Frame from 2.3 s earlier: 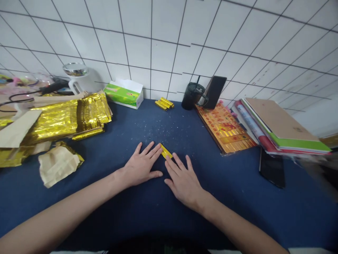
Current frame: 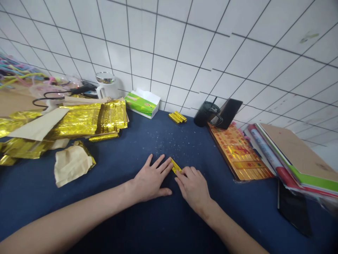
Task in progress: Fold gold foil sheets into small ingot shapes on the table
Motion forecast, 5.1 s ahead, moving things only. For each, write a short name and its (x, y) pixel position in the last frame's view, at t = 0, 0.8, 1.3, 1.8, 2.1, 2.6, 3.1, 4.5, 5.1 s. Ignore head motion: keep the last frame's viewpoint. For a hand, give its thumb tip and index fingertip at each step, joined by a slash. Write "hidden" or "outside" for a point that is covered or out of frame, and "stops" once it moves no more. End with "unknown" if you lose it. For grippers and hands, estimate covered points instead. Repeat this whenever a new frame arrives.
small folded gold foil piece: (176, 167) (176, 165) (178, 165) (178, 166) (178, 163) (192, 135) (191, 141) hidden hidden
left hand: (173, 192)/(175, 165) (171, 168)/(176, 167) (172, 161)/(172, 162) (172, 164)/(172, 163) (173, 162)/(172, 161) (201, 143)/(197, 139) (207, 151)/(199, 146) (224, 173)/(216, 182) (215, 167)/(210, 179)
right hand: (178, 177)/(176, 174) (184, 171)/(180, 173) (186, 168)/(183, 170) (186, 168)/(183, 167) (185, 166)/(184, 167) (195, 148)/(191, 158) (192, 155)/(192, 168) (215, 165)/(220, 180) (208, 160)/(215, 177)

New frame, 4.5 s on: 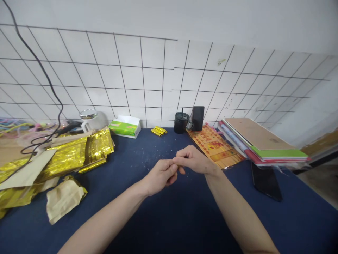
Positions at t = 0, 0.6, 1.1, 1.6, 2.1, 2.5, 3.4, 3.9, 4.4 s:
small folded gold foil piece: hidden hidden (176, 158) (162, 151) (160, 158) (163, 154) (160, 152) (161, 152) (163, 156)
left hand: (181, 164)/(182, 174) (176, 162)/(178, 173) (175, 157)/(175, 169) (157, 142)/(151, 151) (161, 150)/(155, 156) (163, 149)/(161, 150) (158, 143)/(158, 147) (158, 143)/(156, 149) (167, 152)/(161, 159)
right hand: (173, 160)/(183, 171) (171, 158)/(180, 170) (178, 149)/(190, 160) (172, 154)/(179, 166) (161, 161)/(165, 174) (163, 158)/(167, 170) (163, 158)/(169, 169) (165, 157)/(172, 168) (162, 159)/(166, 170)

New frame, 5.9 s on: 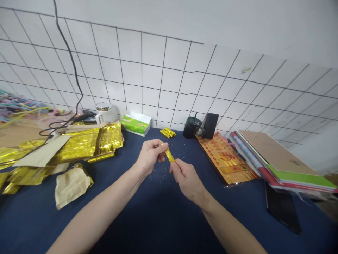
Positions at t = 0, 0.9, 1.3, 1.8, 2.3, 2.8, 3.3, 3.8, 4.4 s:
small folded gold foil piece: (170, 155) (177, 160) (175, 157) (176, 159) (178, 160) (173, 156) (176, 165) (174, 164) (174, 156)
left hand: (171, 144)/(166, 152) (177, 157)/(174, 163) (175, 150)/(169, 157) (174, 153)/(171, 153) (176, 157)/(170, 166) (170, 146)/(163, 159) (175, 161)/(168, 169) (173, 159)/(165, 167) (169, 150)/(163, 159)
right hand: (172, 163)/(173, 174) (176, 162)/(178, 169) (178, 163)/(181, 171) (176, 164)/(177, 164) (175, 163)/(180, 173) (178, 162)/(181, 170) (175, 169)/(182, 178) (176, 167)/(180, 181) (179, 161)/(181, 166)

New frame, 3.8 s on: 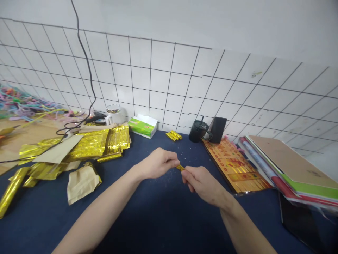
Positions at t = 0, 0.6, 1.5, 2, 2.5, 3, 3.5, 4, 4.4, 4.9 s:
small folded gold foil piece: (181, 168) (180, 160) (179, 160) (185, 165) (184, 169) (183, 164) (183, 168) (177, 158) (171, 150) (180, 163)
left hand: (179, 162)/(171, 170) (176, 154)/(169, 162) (176, 152)/(167, 159) (178, 161)/(174, 168) (181, 166)/(177, 174) (179, 155)/(172, 167) (181, 167)/(181, 173) (187, 169)/(182, 180) (162, 142)/(156, 152) (179, 158)/(170, 167)
right hand: (182, 171)/(186, 185) (185, 165)/(188, 170) (184, 166)/(191, 181) (184, 168)/(186, 171) (185, 172)/(189, 185) (187, 169)/(192, 177) (182, 169)/(186, 182) (180, 172)/(182, 183) (198, 161)/(197, 174) (184, 168)/(188, 181)

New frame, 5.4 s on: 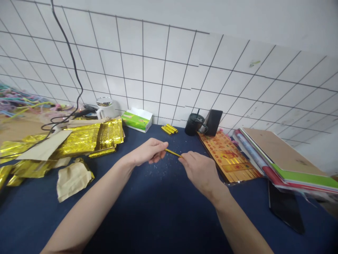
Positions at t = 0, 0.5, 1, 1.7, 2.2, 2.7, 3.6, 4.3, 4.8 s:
small folded gold foil piece: (173, 153) (174, 154) (175, 154) (178, 159) (176, 154) (176, 164) (182, 161) (184, 159) (184, 162)
left hand: (169, 143)/(163, 157) (174, 161)/(171, 169) (169, 147)/(163, 155) (176, 158)/(169, 164) (173, 149)/(170, 151) (179, 155)/(175, 151) (178, 153)/(178, 148) (178, 160)/(177, 153) (177, 159)/(174, 158)
right hand: (181, 158)/(182, 162) (175, 165)/(180, 175) (182, 160)/(187, 170) (177, 162)/(182, 173) (180, 158)/(185, 172) (179, 159)/(180, 168) (188, 153)/(188, 166) (188, 154)/(187, 161) (192, 154)/(186, 155)

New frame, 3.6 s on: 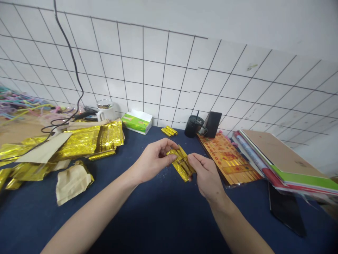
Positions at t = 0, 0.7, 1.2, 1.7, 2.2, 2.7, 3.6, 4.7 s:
small folded gold foil piece: (182, 163) (184, 161) (184, 165) (180, 182) (181, 169) (179, 167) (186, 157) (183, 153)
left hand: (178, 156)/(177, 150) (178, 163)/(177, 155) (177, 162)/(174, 161) (180, 173)/(177, 171) (180, 169)/(184, 150) (173, 160)/(182, 155) (178, 166)/(190, 156) (177, 159)/(185, 148)
right hand: (187, 155)/(188, 169) (188, 156)/(187, 163) (191, 157)/(185, 157) (184, 165)/(182, 165) (191, 155)/(191, 159) (189, 155)/(187, 157) (188, 154)/(189, 157) (186, 159)/(187, 152)

